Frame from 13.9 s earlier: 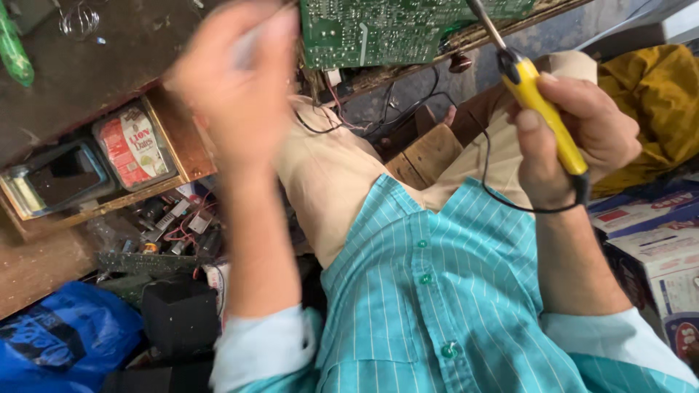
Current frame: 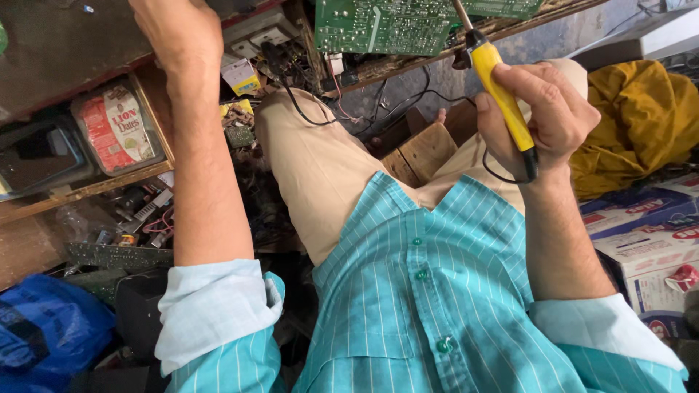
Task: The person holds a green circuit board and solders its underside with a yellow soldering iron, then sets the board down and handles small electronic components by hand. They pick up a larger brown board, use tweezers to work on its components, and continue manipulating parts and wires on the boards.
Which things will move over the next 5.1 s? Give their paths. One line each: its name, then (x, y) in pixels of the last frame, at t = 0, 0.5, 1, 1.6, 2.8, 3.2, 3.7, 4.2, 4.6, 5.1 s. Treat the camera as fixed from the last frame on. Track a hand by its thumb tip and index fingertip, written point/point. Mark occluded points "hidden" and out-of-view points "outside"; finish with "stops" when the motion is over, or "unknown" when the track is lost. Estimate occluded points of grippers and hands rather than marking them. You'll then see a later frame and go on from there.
yellow soldering iron: (498, 90) (497, 86) (525, 85) (549, 55) (488, 67) hidden hidden hidden hidden hidden
green circuit board: (388, 24) (388, 24) (388, 24) (388, 24) (388, 24) (388, 24) (388, 24) (388, 24) (427, 5) (405, 18)
small electronic component: hidden hidden hidden (487, 38) hidden (390, 104) (411, 30) (443, 36) (481, 31) hidden
right hand: (486, 88)/(504, 69) (483, 84)/(501, 65) (517, 81)/(535, 60) (495, 54)/(542, 35) (475, 62)/(490, 51) (436, 19)/(435, 18) (453, 118)/(455, 115) (447, 59)/(454, 34) (478, 36)/(484, 11) outside

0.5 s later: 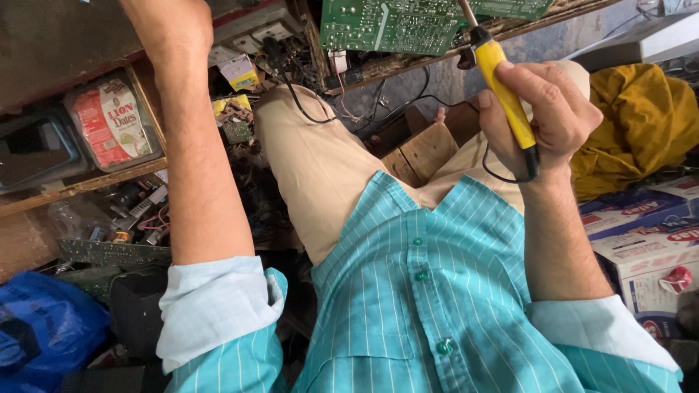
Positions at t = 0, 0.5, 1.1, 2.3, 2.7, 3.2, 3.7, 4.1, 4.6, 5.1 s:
yellow soldering iron: (501, 87) (530, 87) (555, 58) (489, 67) hidden hidden hidden hidden hidden hidden
green circuit board: (393, 24) (393, 24) (393, 24) (393, 24) (393, 24) (393, 24) (393, 24) (432, 3) (410, 16) (423, 28)
small electronic component: hidden hidden (495, 39) hidden (392, 103) (416, 29) (448, 36) (486, 32) hidden hidden
right hand: (487, 85)/(506, 66) (521, 83)/(540, 62) (500, 55)/(549, 37) (476, 62)/(492, 52) (438, 18)/(437, 16) (453, 118)/(455, 115) (452, 60)/(460, 34) (483, 37)/(490, 11) outside outside

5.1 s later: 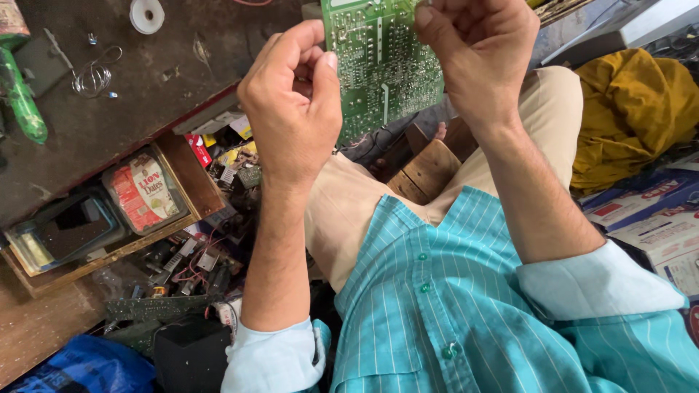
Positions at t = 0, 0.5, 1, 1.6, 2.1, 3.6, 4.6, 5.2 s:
green circuit board: (382, 63) (390, 65) (393, 69) (395, 69) (394, 73) stops
left hand: (327, 53)/(326, 27) (334, 60)/(333, 34) (343, 69)/(342, 40) (343, 71)/(341, 46) (346, 74)/(343, 46) (348, 76)/(348, 47) (348, 75)/(349, 52) (350, 81)/(349, 57)
right hand: (423, 10)/(433, 17) (419, 6)/(425, 4) (426, 9)/(429, 9) (443, 15)/(450, 13) (427, 30)/(432, 15) (426, 30)/(430, 22) (436, 32)/(422, 29) (436, 32)/(435, 30)

